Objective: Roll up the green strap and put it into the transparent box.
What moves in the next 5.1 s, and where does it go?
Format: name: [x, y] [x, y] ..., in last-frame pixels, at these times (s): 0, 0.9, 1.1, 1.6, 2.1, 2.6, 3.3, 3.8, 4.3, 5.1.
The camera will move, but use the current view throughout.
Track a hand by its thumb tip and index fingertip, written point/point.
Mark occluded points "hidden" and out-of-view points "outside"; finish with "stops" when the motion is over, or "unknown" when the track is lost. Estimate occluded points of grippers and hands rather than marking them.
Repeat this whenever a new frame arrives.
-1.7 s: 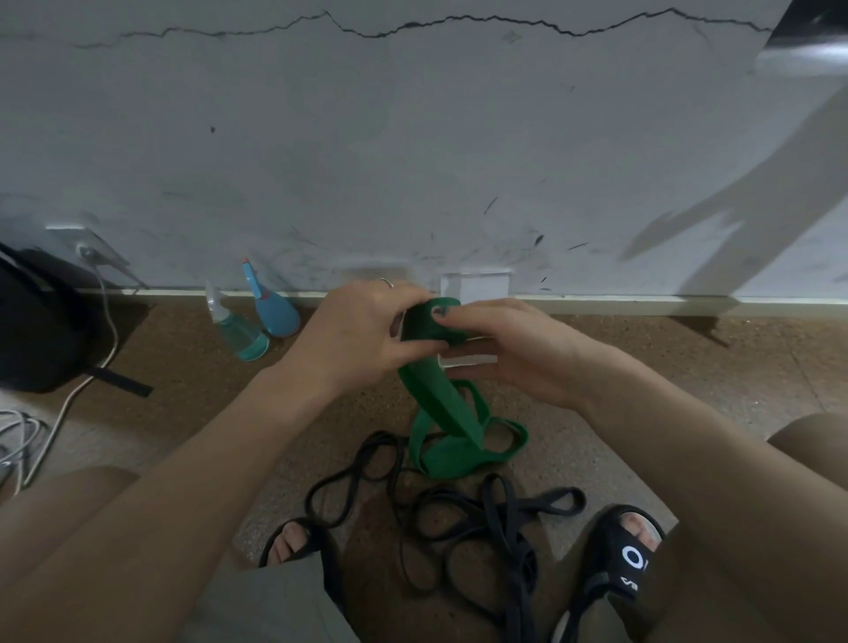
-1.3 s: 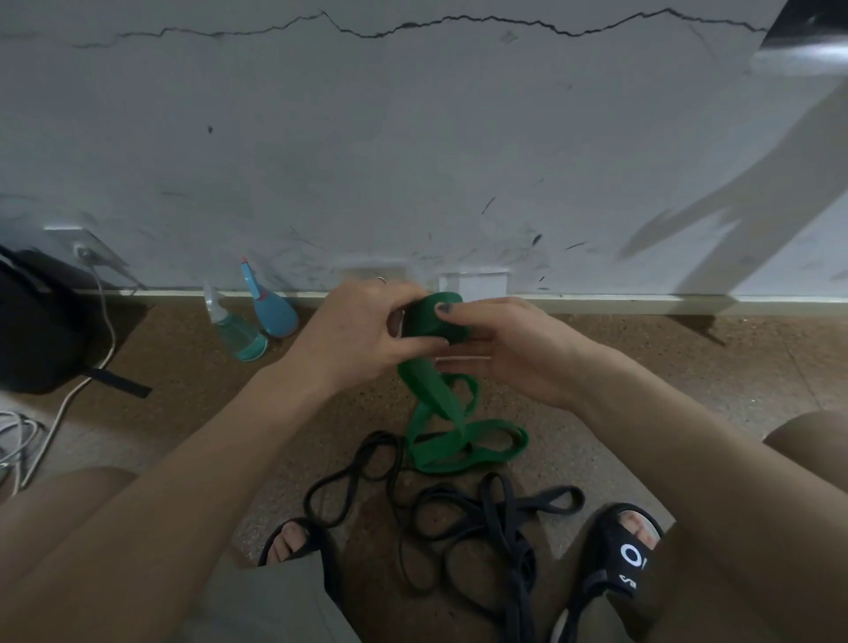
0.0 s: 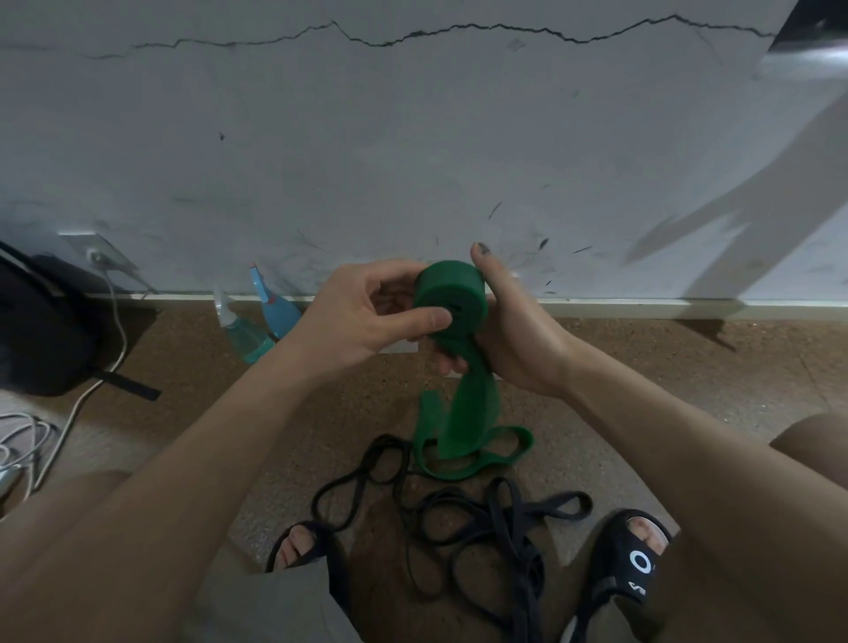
green strap: [456, 331] [440, 368] [444, 361] [436, 339] [456, 364] [448, 369] [453, 372] [448, 381] [447, 384] [425, 349]
left hand: [444, 315]/[451, 280] [454, 334]/[446, 340] [451, 336]/[449, 337] [443, 315]/[438, 319] [459, 358]/[460, 334] [458, 363]/[460, 336] [453, 355]/[458, 327] [461, 376]/[460, 347] [460, 371]/[459, 343] [432, 332]/[434, 311]
right hand: [469, 248]/[407, 320] [450, 389]/[458, 328] [454, 390]/[445, 337] [439, 313]/[425, 340] [440, 328]/[416, 341] [443, 345]/[419, 355] [451, 332]/[425, 348] [424, 358]/[427, 371] [440, 344]/[425, 366] [438, 362]/[442, 336]

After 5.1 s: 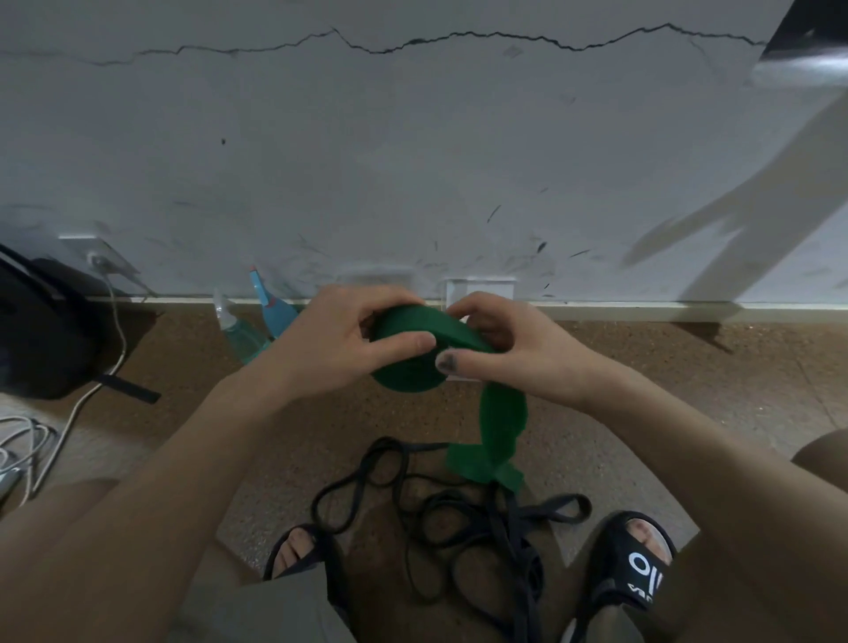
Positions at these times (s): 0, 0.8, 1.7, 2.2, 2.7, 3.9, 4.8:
green strap: [424, 350] [435, 360] [437, 400] [441, 402] [437, 384] [439, 403] [428, 358]
left hand: [431, 333]/[434, 313] [447, 364]/[446, 320] [455, 388]/[457, 356] [460, 382]/[457, 360] [448, 363]/[452, 338] [458, 399]/[458, 373] [435, 318]/[431, 313]
right hand: [437, 363]/[441, 338] [430, 332]/[430, 367] [426, 369]/[415, 385] [434, 345]/[411, 376] [451, 343]/[423, 360] [422, 371]/[424, 392] [460, 312]/[429, 356]

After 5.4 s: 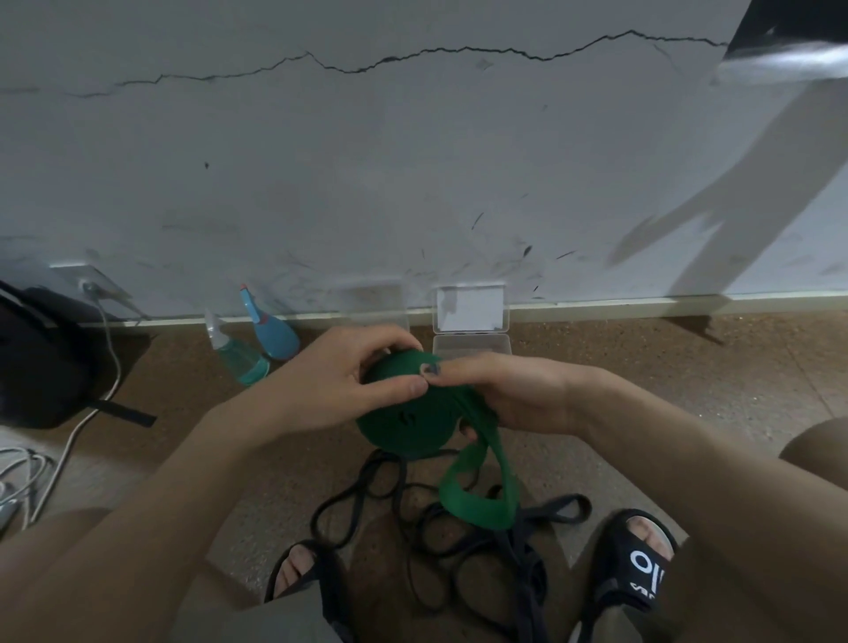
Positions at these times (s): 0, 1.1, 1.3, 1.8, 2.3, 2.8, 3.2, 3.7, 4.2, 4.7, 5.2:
green strap: [416, 411] [406, 409] [412, 431] [418, 419] [398, 386] [386, 346] [405, 356] [475, 325] [474, 316] [471, 322] [471, 325]
left hand: [428, 381]/[428, 360] [425, 382]/[425, 361] [439, 408]/[438, 386] [438, 394]/[440, 372] [419, 333]/[421, 331] [402, 276]/[423, 303] [405, 295]/[424, 329] [463, 352]/[436, 328] [471, 354]/[460, 342] [465, 365]/[458, 355] [459, 371]/[469, 355]
right hand: [420, 376]/[404, 400] [428, 371]/[423, 403] [417, 376]/[412, 414] [430, 372]/[418, 411] [440, 319]/[447, 339] [435, 308]/[436, 319] [462, 335]/[454, 348] [499, 335]/[505, 346] [488, 335]/[490, 347] [483, 345]/[489, 354] [483, 348]/[492, 359]

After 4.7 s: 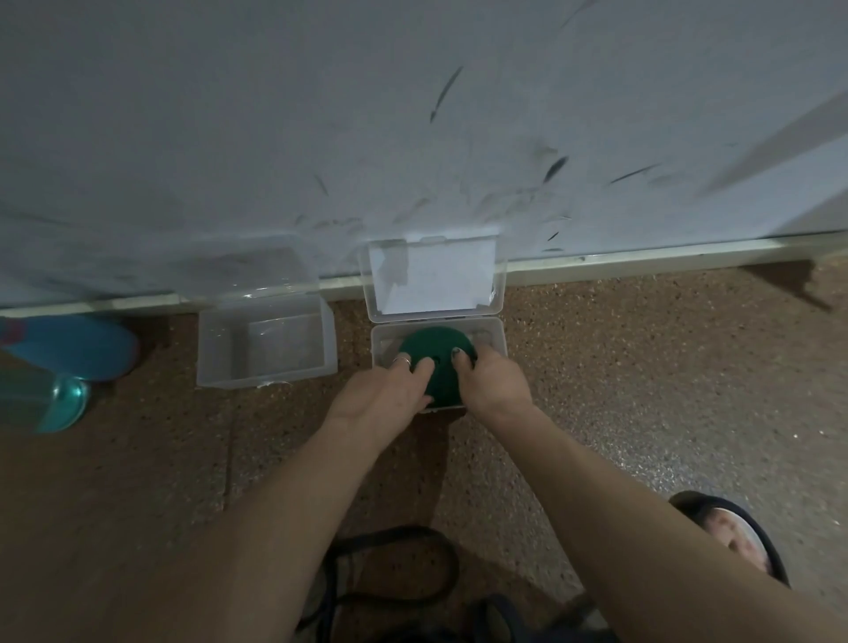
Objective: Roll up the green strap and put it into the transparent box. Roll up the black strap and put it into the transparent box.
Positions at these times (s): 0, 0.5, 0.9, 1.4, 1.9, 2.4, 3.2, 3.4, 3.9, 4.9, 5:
green strap: [437, 361] [435, 361] [436, 360] [434, 355] [433, 355] [429, 392] [422, 540] stops
black strap: [437, 617] [437, 617] [437, 617] [437, 617] [437, 617] [437, 617] [455, 634] outside outside outside outside
left hand: [427, 388]/[416, 367] [418, 393]/[434, 361] [431, 394]/[425, 364] [427, 385]/[425, 363] [420, 390]/[418, 375] [396, 415]/[407, 384] outside outside unknown
right hand: [459, 346]/[467, 352] [458, 349]/[473, 361] [456, 351]/[472, 345] [458, 346]/[466, 344] [460, 354]/[467, 353] [474, 384]/[473, 335] outside outside unknown

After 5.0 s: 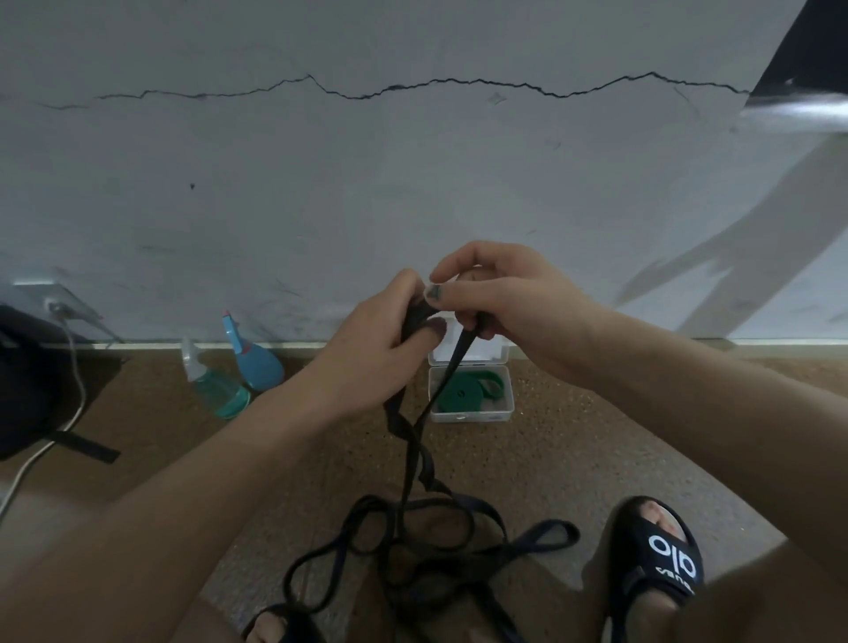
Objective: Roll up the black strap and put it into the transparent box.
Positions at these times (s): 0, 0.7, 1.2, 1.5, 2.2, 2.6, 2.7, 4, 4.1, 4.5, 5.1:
black strap: [419, 453] [413, 466] [416, 458] [402, 461] [437, 466] [425, 467] [421, 469] [400, 481] [402, 481] [405, 466] [425, 469]
left hand: [441, 319]/[423, 320] [473, 350]/[459, 320] [430, 334]/[425, 330] [426, 344]/[425, 344] [449, 363]/[429, 352] [442, 365]/[430, 334] [449, 373]/[431, 339] [471, 391]/[455, 391] [472, 394]/[471, 385] [444, 401]/[448, 379] [405, 357]/[392, 360]
right hand: [432, 301]/[437, 289] [441, 280]/[441, 273] [488, 255]/[485, 252] [479, 290]/[471, 300] [462, 312]/[491, 301] [464, 304]/[488, 301] [457, 306]/[483, 306] [447, 309]/[405, 296] [413, 338]/[409, 352] [460, 287]/[465, 295] [479, 267]/[490, 281]

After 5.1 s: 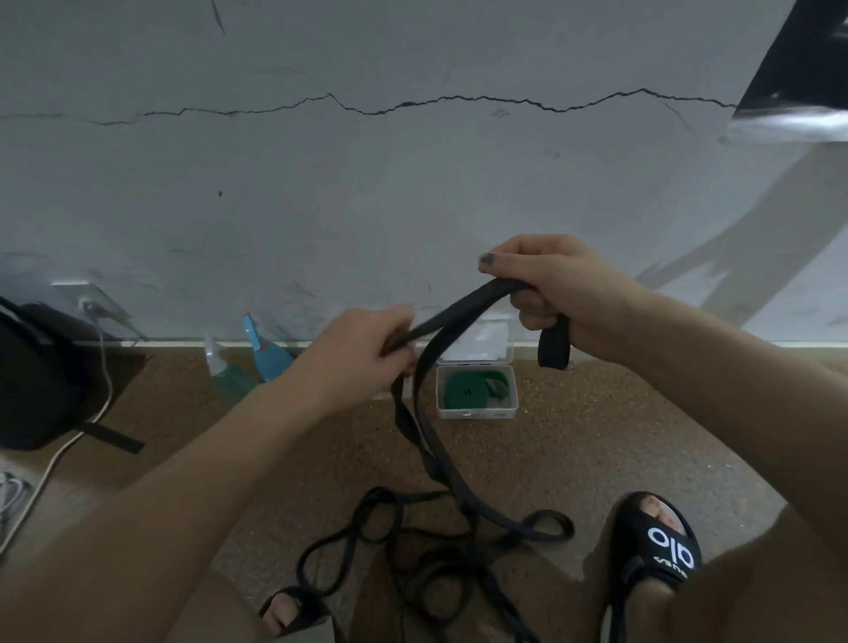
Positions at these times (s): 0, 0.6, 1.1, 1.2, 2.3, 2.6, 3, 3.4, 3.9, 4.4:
black strap: [432, 451] [428, 437] [431, 431] [428, 433] [437, 435] [436, 422] [378, 433] [388, 407] [400, 412] [396, 415]
left hand: [414, 345]/[403, 347] [386, 373]/[396, 367] [460, 369]/[483, 353] [455, 351]/[479, 348] [479, 351]/[487, 344] [477, 376]/[469, 371] [436, 331]/[431, 355] [438, 345]/[434, 362] [448, 340]/[445, 359] [449, 365]/[441, 381]
right hand: [481, 263]/[490, 275] [470, 244]/[454, 255] [475, 229]/[453, 236] [480, 227]/[458, 234] [481, 296]/[480, 305] [495, 284]/[492, 285] [545, 306]/[535, 316] [528, 352]/[527, 378] [442, 316]/[471, 361] [480, 305]/[538, 341]

